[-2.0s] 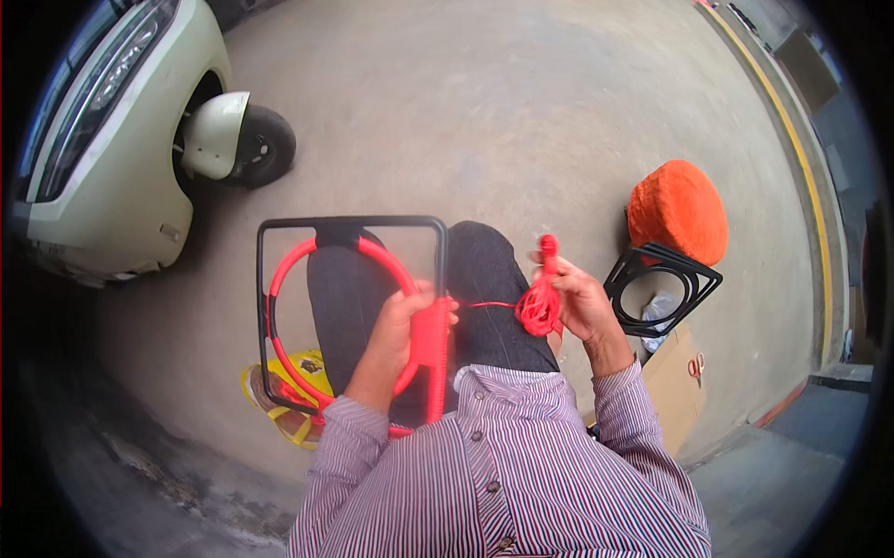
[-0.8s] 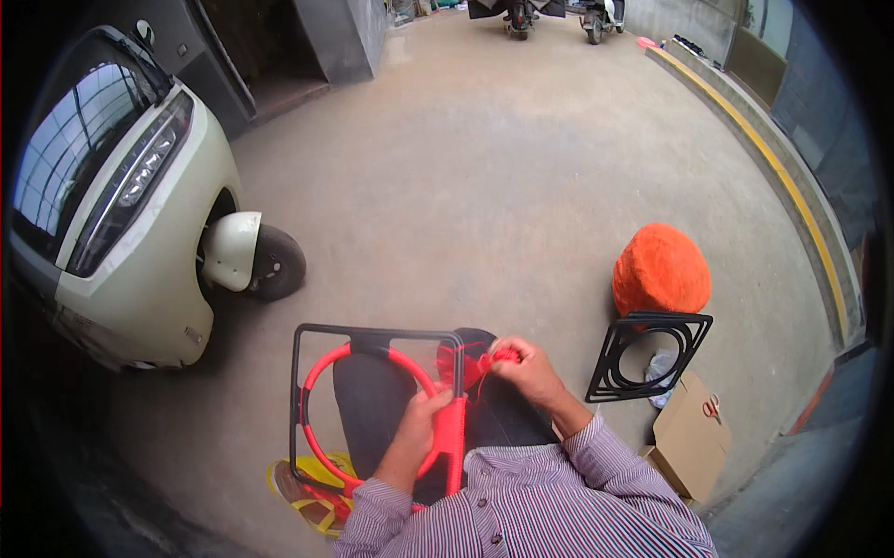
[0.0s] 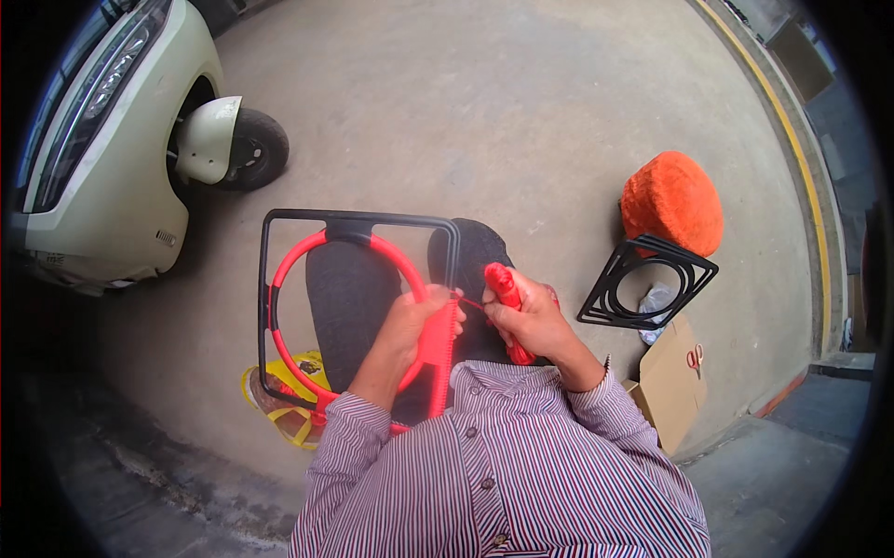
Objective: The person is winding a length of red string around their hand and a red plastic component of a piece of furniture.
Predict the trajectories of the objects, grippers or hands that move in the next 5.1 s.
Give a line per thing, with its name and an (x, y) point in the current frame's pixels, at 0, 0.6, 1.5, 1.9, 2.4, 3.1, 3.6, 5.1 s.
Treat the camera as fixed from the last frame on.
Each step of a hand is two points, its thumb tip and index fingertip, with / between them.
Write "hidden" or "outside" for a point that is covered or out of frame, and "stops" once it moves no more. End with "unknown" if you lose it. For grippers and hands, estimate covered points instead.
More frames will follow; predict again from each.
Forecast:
bundle of red string: (510, 310) (666, 264) (481, 269) (610, 291) (512, 329) (478, 256) (428, 254) (590, 277)
left hand: (447, 292)/(448, 298) (439, 288)/(439, 294) (457, 305)/(454, 311) (435, 296)/(434, 302) (437, 297)/(439, 298) (407, 287)/(385, 248) (410, 278)/(442, 274) (440, 297)/(440, 295)
right hand: (486, 311)/(485, 302) (693, 233)/(683, 231) (498, 269)/(503, 257) (633, 249)/(619, 254) (484, 328)/(487, 326) (443, 273)/(436, 262) (463, 298)/(465, 272) (584, 250)/(578, 239)

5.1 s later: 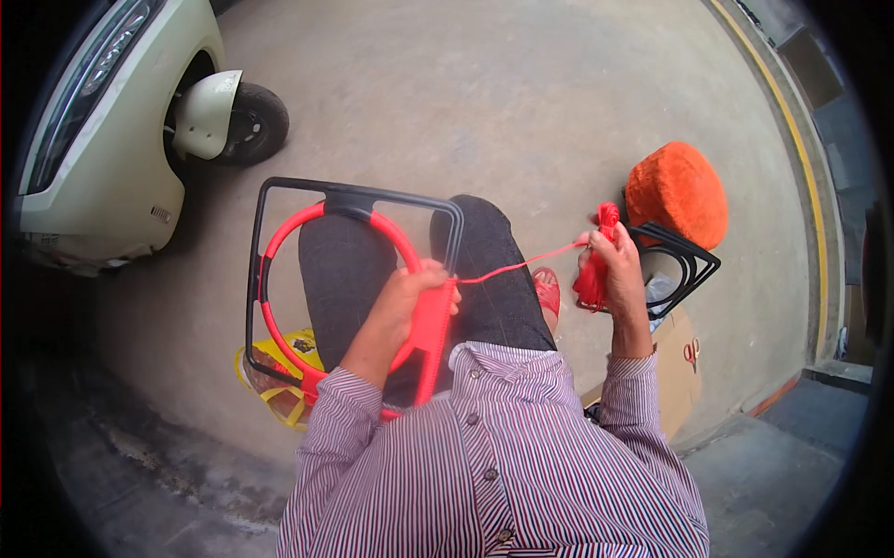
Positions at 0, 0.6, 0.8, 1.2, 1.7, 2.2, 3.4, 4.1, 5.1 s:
black square frame with red-wrapped ring: (353, 293) (367, 291) (361, 290) (345, 296) (337, 302) (352, 293) (354, 292) (351, 294) (343, 297)
bundle of red string: (598, 262) (462, 231) (474, 219) (629, 294) (597, 298) (482, 225) (484, 276) (496, 306) (610, 283)
left hand: (443, 276)/(443, 274) (455, 286)/(457, 285) (451, 282)/(454, 282) (426, 269)/(425, 269) (411, 260)/(421, 256) (418, 265)/(409, 223) (447, 273)/(449, 276) (440, 265)/(438, 270) (425, 261)/(430, 262)
right hand: (593, 234)/(587, 223) (460, 253)/(443, 215) (483, 228)/(485, 210) (648, 246)/(628, 268) (600, 265)/(593, 273) (446, 253)/(436, 234) (474, 278)/(470, 266) (500, 316)/(489, 294) (629, 262)/(613, 263)

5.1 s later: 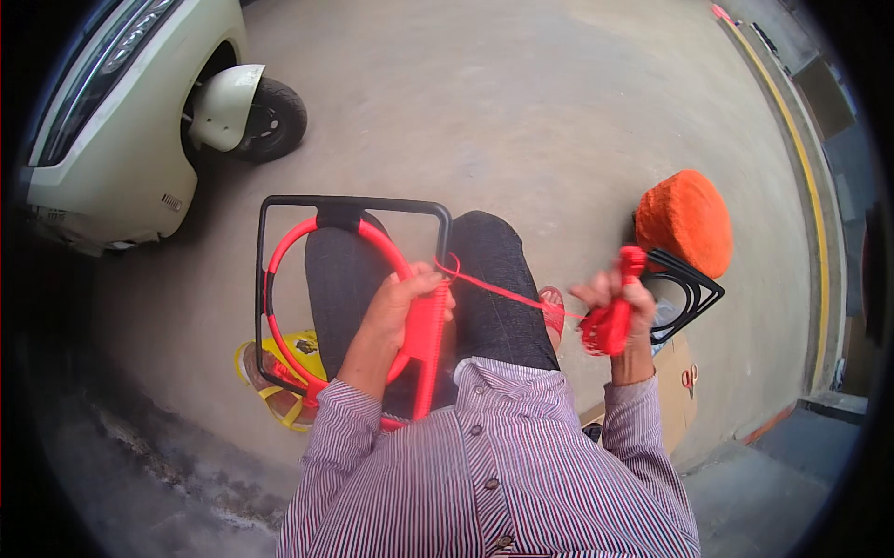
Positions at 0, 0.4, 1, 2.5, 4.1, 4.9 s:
black square frame with red-wrapped ring: (352, 306) (345, 310) (358, 303) (358, 299) (371, 299) (355, 304)
bundle of red string: (615, 307) (566, 321) (467, 258) (504, 313) (466, 241) (608, 312)
left hand: (435, 275)/(440, 277) (428, 273)/(434, 270) (422, 274)/(419, 238) (432, 270)/(438, 269) (467, 299)/(466, 303) (447, 283)/(446, 288)
right hand: (634, 288)/(619, 287) (560, 301)/(549, 300) (466, 213)/(462, 222) (481, 309)/(475, 283) (466, 269)/(463, 217) (621, 273)/(604, 268)

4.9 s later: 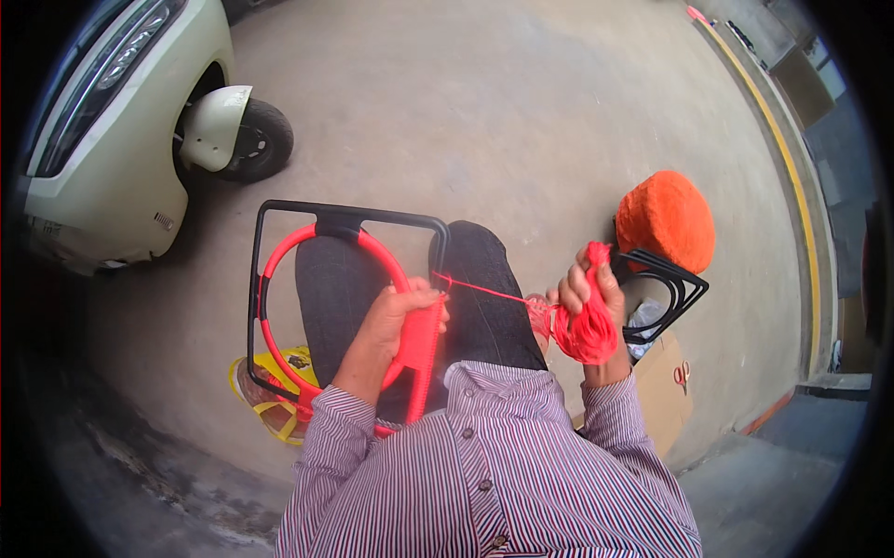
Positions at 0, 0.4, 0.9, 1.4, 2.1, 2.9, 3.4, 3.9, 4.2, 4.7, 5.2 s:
black square frame with red-wrapped ring: (345, 312) (328, 326) (341, 319) (344, 313) (340, 314) (335, 310) (439, 199) (441, 271) (487, 252) (470, 282) (475, 276)
bundle of red string: (590, 310) (594, 314) (432, 247) (416, 251) (602, 271) (552, 326) (613, 331) (559, 303) (574, 290) (484, 260) (563, 281)
left hand: (433, 290)/(432, 295) (408, 285)/(410, 285) (407, 287)/(387, 250) (409, 275)/(434, 268) (435, 288)/(441, 289) (425, 273)/(425, 280) (518, 225)/(507, 226) (463, 254)/(469, 257) (510, 275)/(501, 237) (471, 229)/(465, 246) (481, 239)/(486, 253)
right hand: (600, 271)/(584, 269) (601, 278)/(593, 284) (454, 258)/(442, 246) (458, 291)/(462, 274) (597, 259)/(592, 239) (566, 307)/(533, 301) (633, 317)/(589, 305) (562, 282)/(541, 286) (579, 275)/(552, 273) (497, 268)/(494, 257) (567, 277)/(554, 273)

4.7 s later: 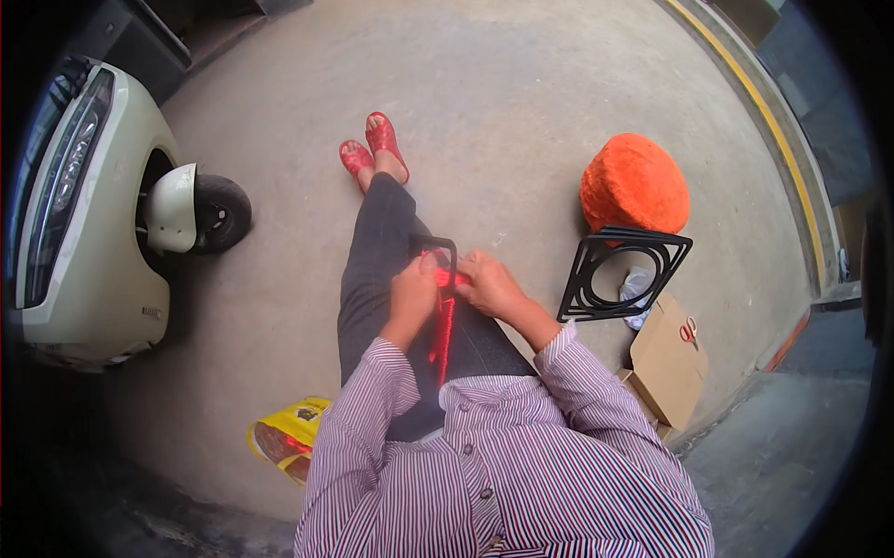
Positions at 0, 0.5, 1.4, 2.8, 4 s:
bundle of red string: (450, 279) (524, 289) (523, 334) (575, 498) (577, 295)
left hand: (429, 253)/(429, 270) (436, 264)/(445, 276) (474, 329)/(470, 304) (460, 304)/(453, 289) (439, 265)/(442, 274)
right hand: (465, 284)/(460, 273) (526, 285)/(514, 281) (530, 324)/(515, 342) (600, 507)/(559, 496) (582, 282)/(553, 268)

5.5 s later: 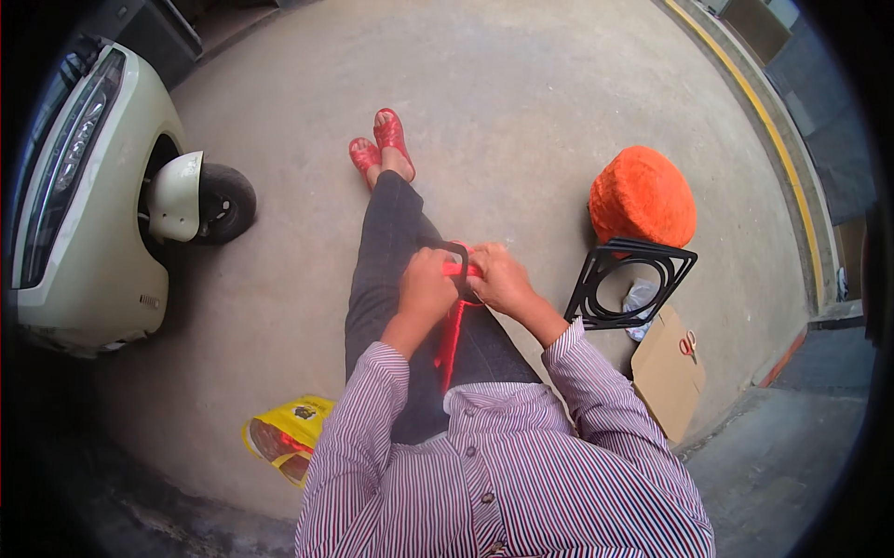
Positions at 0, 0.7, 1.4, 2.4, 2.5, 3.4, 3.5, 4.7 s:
bundle of red string: (458, 269) (562, 456) (456, 280) (560, 339) (549, 326) (479, 270) (503, 275) (451, 276)
left hand: (444, 274)/(445, 259) (468, 307)/(462, 296) (440, 259)/(438, 266) (455, 294)/(454, 289) (465, 302)/(456, 292) (455, 285)/(453, 266) (460, 297)/(453, 277) (439, 258)/(443, 270)
right hand: (472, 282)/(469, 263) (563, 482)/(537, 454) (465, 291)/(470, 278) (557, 324)/(549, 323) (555, 309)/(545, 311) (490, 284)/(497, 271) (506, 287)/(515, 278) (468, 290)/(468, 272)

